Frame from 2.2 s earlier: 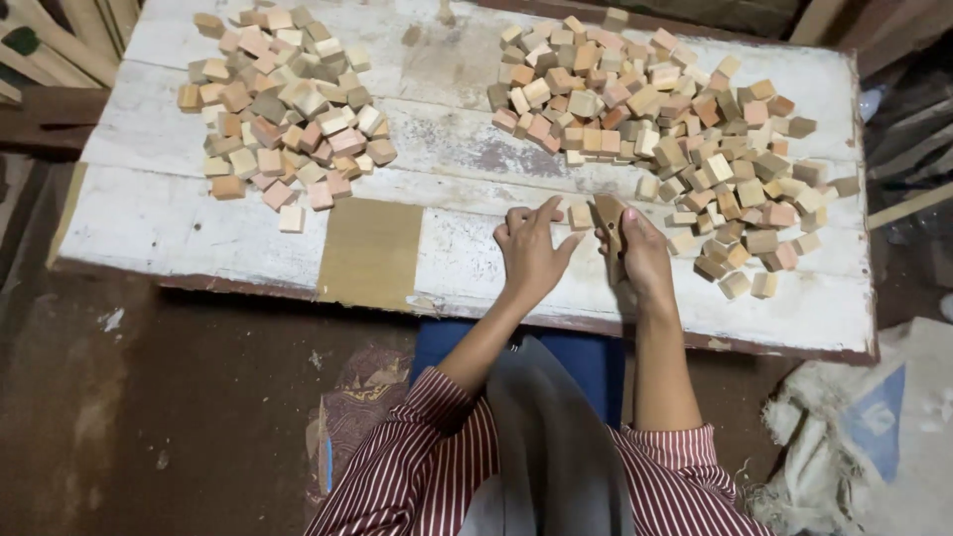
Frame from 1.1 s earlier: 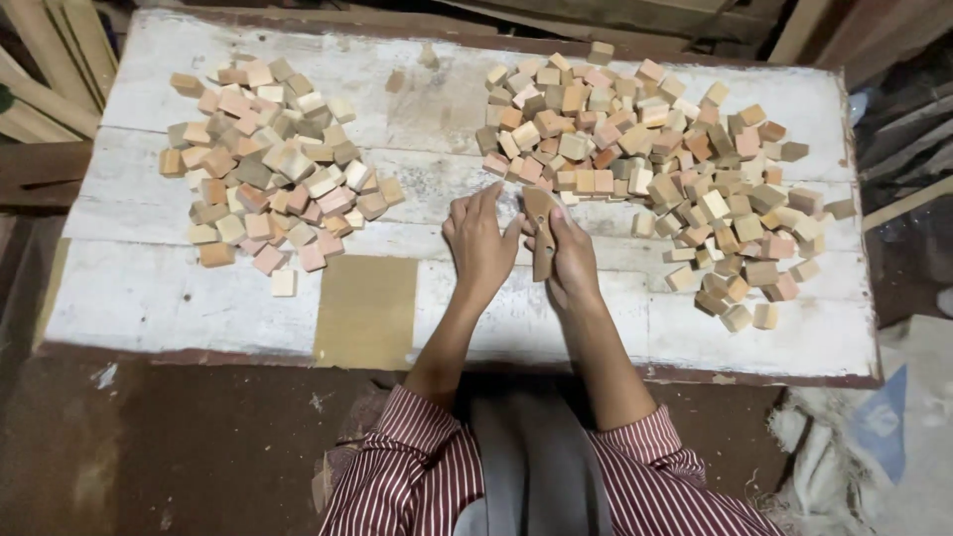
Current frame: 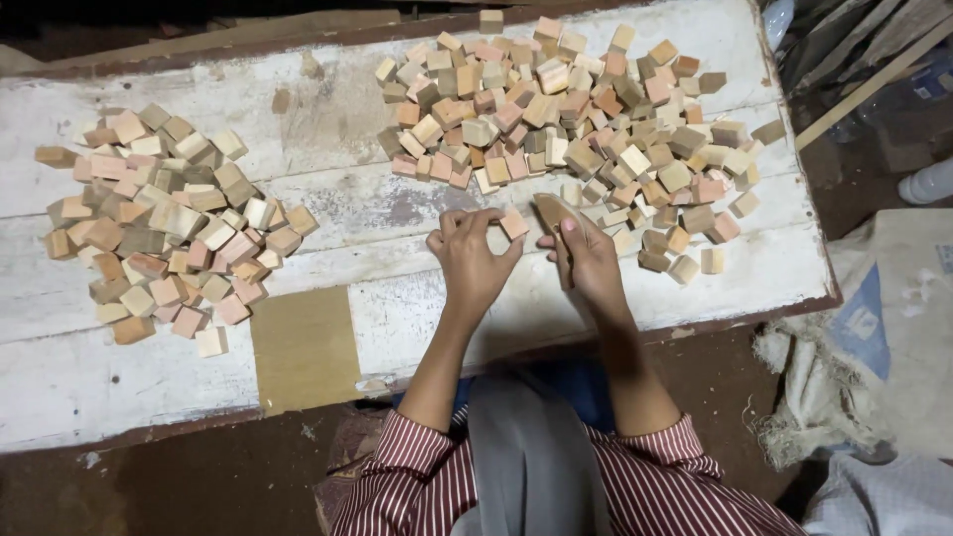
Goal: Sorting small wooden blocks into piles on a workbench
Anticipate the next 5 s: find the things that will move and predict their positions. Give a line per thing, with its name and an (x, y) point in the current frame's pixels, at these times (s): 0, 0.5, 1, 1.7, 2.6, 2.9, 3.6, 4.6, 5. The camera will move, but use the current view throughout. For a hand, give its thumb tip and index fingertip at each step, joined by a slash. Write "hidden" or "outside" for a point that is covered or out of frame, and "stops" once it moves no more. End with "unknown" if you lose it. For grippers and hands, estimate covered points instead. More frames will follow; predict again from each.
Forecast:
folded brown sandpaper: (555, 231) (529, 261) (520, 270) (515, 267) (515, 264) (513, 250) (515, 244) (518, 266) (518, 264)
pink wooden block: (512, 225) (511, 248) stops
left hand: (521, 241)/(502, 218) (514, 267)/(499, 243) stops
right hand: (565, 218)/(551, 216) (520, 265)/(517, 239) (515, 279)/(514, 257) (511, 269)/(509, 246) (512, 271)/(511, 247) (507, 255)/(507, 235) (506, 242)/(508, 227) (512, 270)/(514, 249) (514, 268)/(515, 248)

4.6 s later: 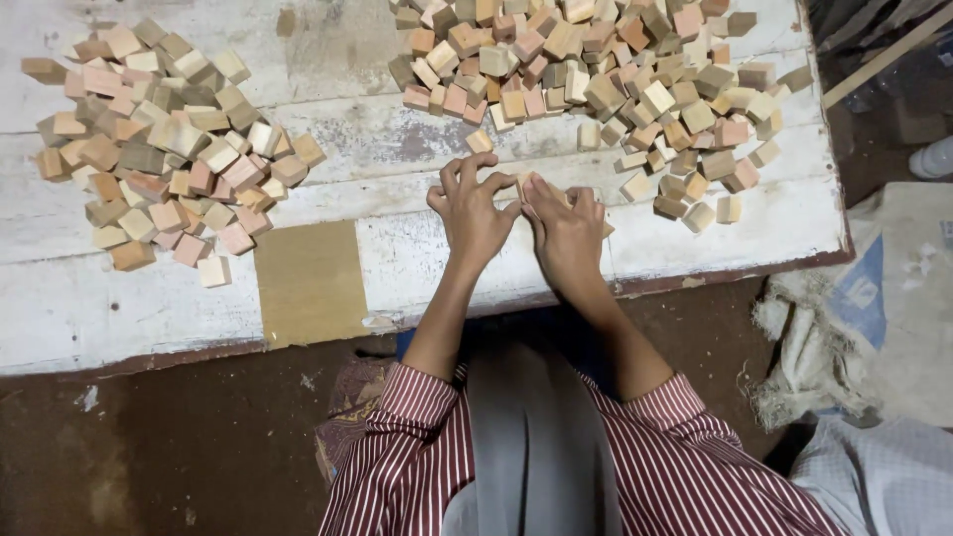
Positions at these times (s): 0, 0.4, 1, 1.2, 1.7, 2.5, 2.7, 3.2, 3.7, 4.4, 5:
folded brown sandpaper: (529, 205) (528, 204) (525, 201) (525, 199) (521, 193) (523, 166) (551, 149) (548, 167) (569, 186) (529, 200) (528, 197)
left hand: (518, 207)/(512, 187) (520, 207)/(512, 189) (518, 206)/(513, 187) (517, 206)/(513, 188) (516, 203)/(510, 186) (521, 208)/(513, 182) (519, 201)/(503, 180) (522, 210)/(520, 196) (538, 212)/(519, 195) (522, 210)/(518, 192) (523, 212)/(518, 191)
right hand: (523, 209)/(525, 188) (524, 208)/(526, 187) (520, 203)/(523, 183) (518, 197)/(522, 180) (514, 187)/(519, 171) (518, 155)/(515, 149) (565, 131)/(549, 119) (561, 156)/(545, 137) (576, 177)/(563, 161) (522, 198)/(524, 177) (523, 191)/(523, 173)

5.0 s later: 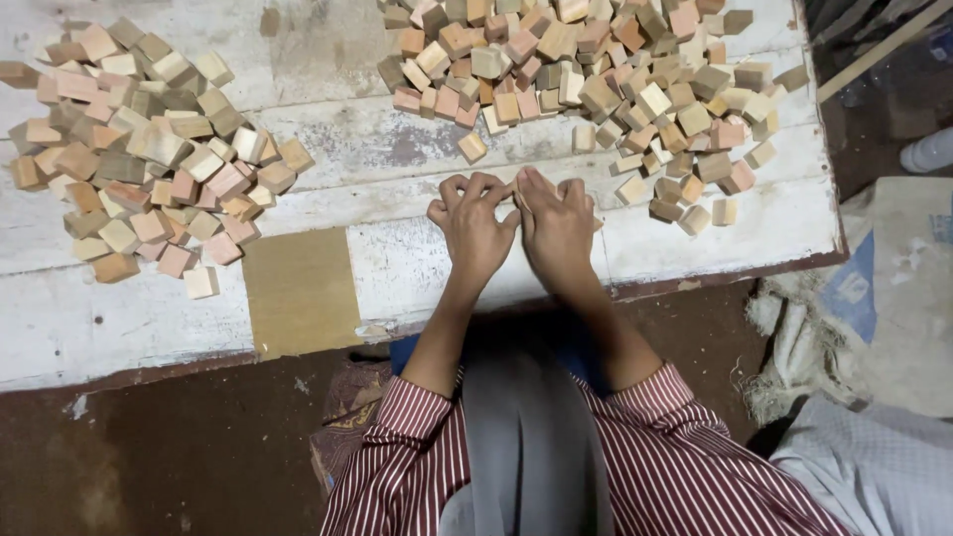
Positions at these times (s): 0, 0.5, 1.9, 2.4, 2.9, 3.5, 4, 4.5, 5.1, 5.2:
folded brown sandpaper: (523, 203) (522, 205) (526, 197) (527, 205) (537, 223) (525, 195) (529, 219) (529, 217) (526, 208) (530, 225)
right hand: (517, 197)/(518, 179) (516, 204)/(517, 183) (518, 195)/(517, 179) (522, 205)/(520, 187) (529, 227)/(530, 207) (520, 193)/(520, 176) (524, 221)/(522, 202) (523, 213)/(523, 198) (523, 206)/(522, 190) (524, 221)/(526, 205)

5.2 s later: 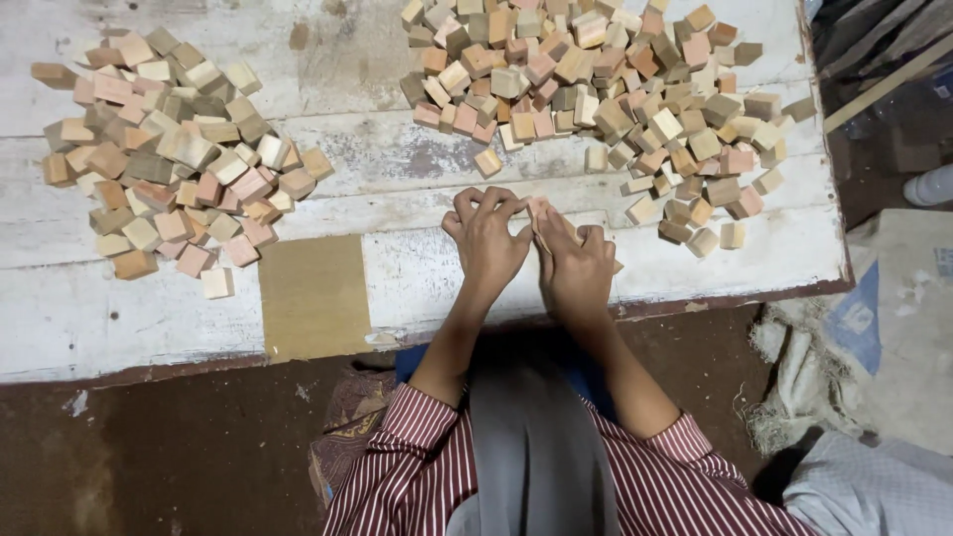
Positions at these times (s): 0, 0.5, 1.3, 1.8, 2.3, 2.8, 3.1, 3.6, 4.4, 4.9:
folded brown sandpaper: (542, 241) (536, 221) (574, 202) (385, 173) (409, 153) (536, 184) (572, 205) (560, 207) (538, 228) (552, 187)
pink wooden block: (536, 210) (531, 208) (537, 207) (363, 181) (301, 158) stops
cream and orange wooden block: (487, 162) (487, 162) (487, 162) (487, 162) (487, 162) (507, 174) (542, 208) stops
left hand: (530, 230)/(527, 212) (528, 228)/(524, 210) (535, 235)/(522, 206) (377, 199)/(346, 178) (398, 189)/(368, 160) (510, 197)/(494, 174) (540, 235)/(524, 199) (533, 231)/(518, 198) (527, 226)/(523, 212) (531, 226)/(522, 206)
right hand: (537, 237)/(539, 221) (531, 213)/(531, 198) (595, 187)/(577, 186) (394, 153)/(375, 154) (424, 135)/(409, 129) (550, 163)/(536, 159) (581, 198)/(569, 184) (558, 213)/(553, 185) (530, 221)/(533, 203) (559, 178)/(549, 189)

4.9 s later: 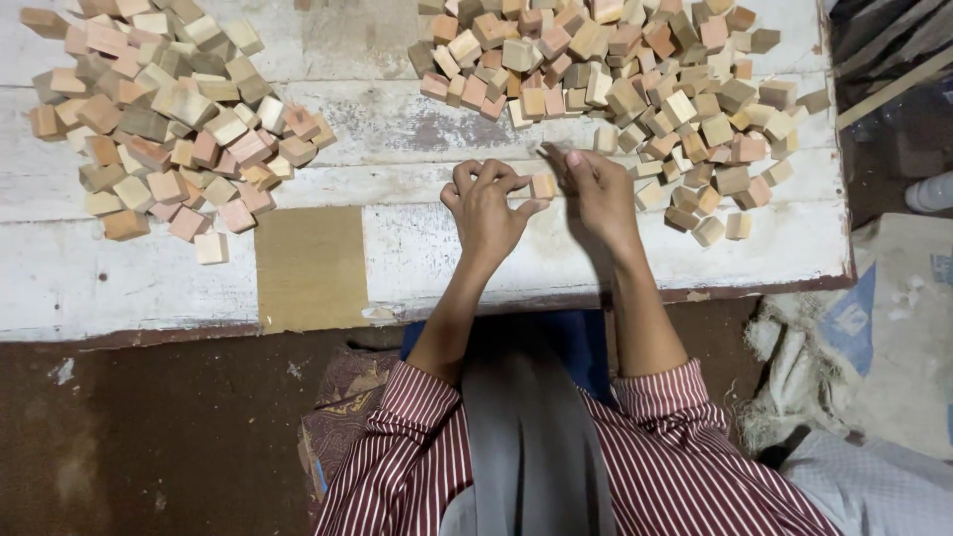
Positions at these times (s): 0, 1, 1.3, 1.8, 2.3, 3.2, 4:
folded brown sandpaper: (560, 167) (542, 204) (545, 219) (541, 199) (538, 194) (547, 220) (546, 216)
right hand: (568, 158)/(557, 169) (535, 201)/(534, 178) (537, 218)/(538, 196) (536, 194)/(536, 177) (532, 188)/(534, 172) (541, 217)/(541, 199) (541, 217)/(542, 195)

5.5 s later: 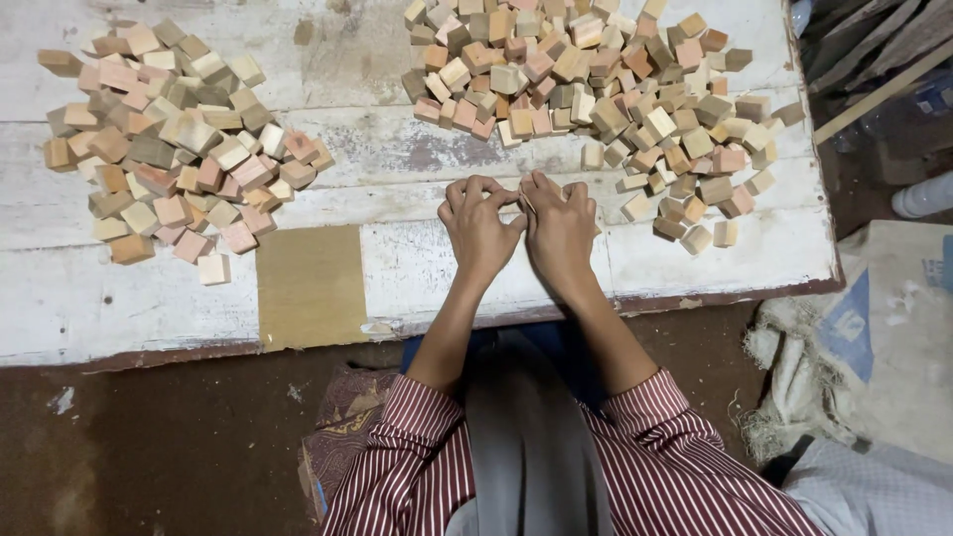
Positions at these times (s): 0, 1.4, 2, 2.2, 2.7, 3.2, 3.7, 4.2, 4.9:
folded brown sandpaper: (529, 207) (529, 218) (531, 219) (529, 217) (532, 230) (534, 221) (529, 206) (531, 215) (530, 206)
right hand: (522, 200)/(522, 187) (523, 215)/(525, 197) (527, 216)/(529, 198) (525, 212)/(525, 195) (530, 232)/(532, 212) (526, 218)/(529, 198) (521, 200)/(521, 184) (522, 215)/(522, 194) (521, 200)/(524, 182)

